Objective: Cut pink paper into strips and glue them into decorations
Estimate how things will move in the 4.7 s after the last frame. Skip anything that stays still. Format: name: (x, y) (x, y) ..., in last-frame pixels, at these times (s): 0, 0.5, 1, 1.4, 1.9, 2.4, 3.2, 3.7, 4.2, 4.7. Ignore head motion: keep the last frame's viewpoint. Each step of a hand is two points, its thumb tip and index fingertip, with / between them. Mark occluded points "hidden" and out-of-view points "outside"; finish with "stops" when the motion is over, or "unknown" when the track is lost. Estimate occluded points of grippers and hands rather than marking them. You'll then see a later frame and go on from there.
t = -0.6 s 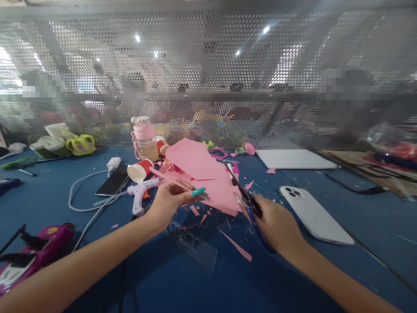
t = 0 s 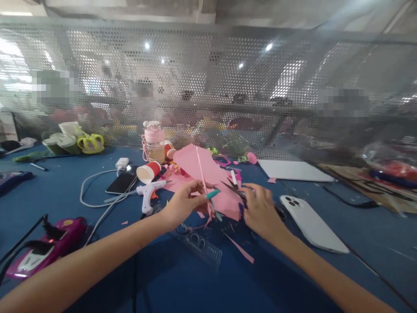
thin pink paper strip: (203, 180) (203, 174) (202, 168) (204, 191) (211, 200) (212, 201) (212, 201) (210, 200) (209, 199) (207, 198)
white hot glue gun: (149, 190) (186, 190) (226, 190) (267, 181) (259, 192) (258, 195) (258, 195) (254, 196) (250, 198) (247, 199)
left hand: (219, 194)/(213, 188) (217, 191)/(208, 187) (217, 188)/(211, 185) (215, 203)/(213, 200) (220, 217)/(218, 215) (219, 217)/(219, 215) (219, 216)/(221, 212) (217, 215)/(218, 211) (218, 212)/(216, 211) (216, 210)/(215, 210)

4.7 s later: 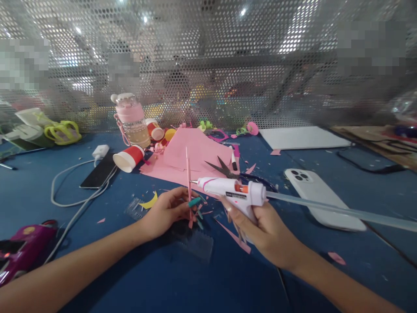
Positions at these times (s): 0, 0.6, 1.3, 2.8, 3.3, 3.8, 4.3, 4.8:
thin pink paper strip: (190, 188) (188, 185) (182, 176) (172, 192) (168, 165) (177, 187) (186, 213) (193, 209)
white hot glue gun: (235, 190) (233, 194) (247, 180) (126, 179) stops
clear plastic stencil ruler: (180, 233) (180, 233) (180, 233) (180, 233) (164, 202) (171, 200) stops
left hand: (199, 202)/(199, 201) (197, 200)/(196, 200) (191, 190)/(191, 185) (163, 194)/(168, 197) (150, 174)/(159, 174) (160, 190)/(169, 193) (170, 212)/(178, 215) (186, 227)/(190, 204)
right hand: (225, 207)/(221, 216) (223, 209)/(213, 209) (237, 198)/(238, 212) (210, 238)/(197, 211) (173, 216)/(159, 205) (231, 172)/(219, 155) (207, 232)/(196, 203) (204, 233)/(197, 200)

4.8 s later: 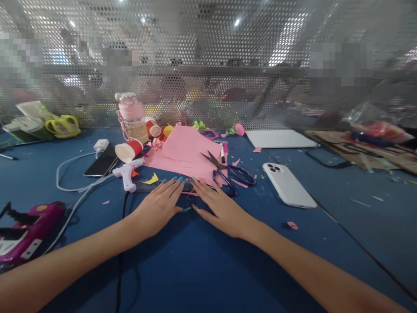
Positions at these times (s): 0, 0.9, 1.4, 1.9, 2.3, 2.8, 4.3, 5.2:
left hand: (180, 207)/(183, 189) (185, 213)/(188, 187) (184, 212)/(190, 181) (182, 211)/(189, 185) (184, 211)/(187, 187) stops
right hand: (195, 210)/(189, 186) (199, 209)/(205, 170) (206, 203)/(208, 164) (219, 185)/(237, 198) (224, 178)/(224, 169) (220, 178)/(215, 165) (238, 162)/(214, 164) (230, 174)/(237, 182)

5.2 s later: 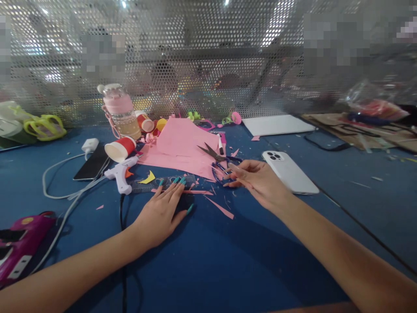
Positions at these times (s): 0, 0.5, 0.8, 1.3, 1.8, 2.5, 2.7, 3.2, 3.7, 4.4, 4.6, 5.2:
right hand: (231, 167)/(239, 175) (221, 179)/(213, 150) (206, 212)/(197, 178) (204, 213)/(199, 172) (206, 210)/(202, 168) (206, 209)/(205, 165) (206, 208)/(207, 165) (204, 213)/(202, 170) (208, 207)/(208, 167) (200, 214)/(197, 177) (210, 205)/(205, 171) (233, 166)/(237, 186)

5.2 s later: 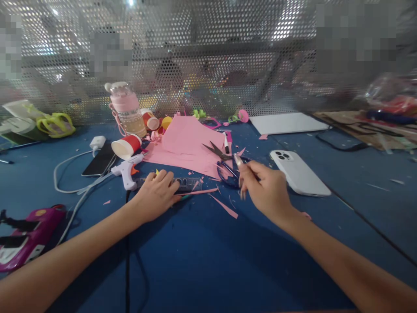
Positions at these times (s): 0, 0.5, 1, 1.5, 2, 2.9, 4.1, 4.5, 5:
thin pink paper strip: (188, 193) (188, 185) (187, 198) (187, 203) (196, 205) (190, 197) (186, 198) stops
left hand: (180, 195)/(174, 188) (179, 186)/(173, 190) (181, 200)/(173, 210) (179, 205)/(173, 206) (183, 205)/(171, 219) (203, 230)/(190, 190) (201, 234)/(196, 188) unknown
right hand: (239, 164)/(243, 184) (236, 161)/(242, 170) (242, 158)/(238, 176) (211, 216)/(199, 189) (219, 190)/(228, 204) (217, 184)/(220, 184) (221, 216)/(209, 179) (222, 217)/(210, 180) (222, 218)/(210, 183)

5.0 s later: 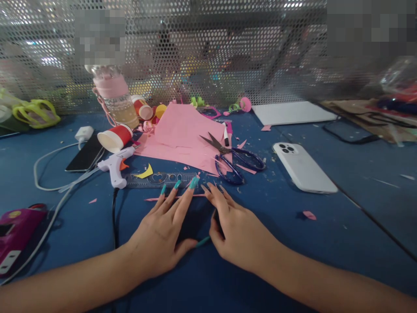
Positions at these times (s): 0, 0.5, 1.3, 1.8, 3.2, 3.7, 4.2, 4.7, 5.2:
right hand: (218, 219)/(206, 181) (218, 218)/(205, 182) (217, 218)/(205, 180) (216, 217)/(206, 178) (228, 165)/(220, 162) (225, 164)/(213, 160) (229, 159)/(222, 164) (244, 150)/(218, 145) (241, 149)/(227, 148)

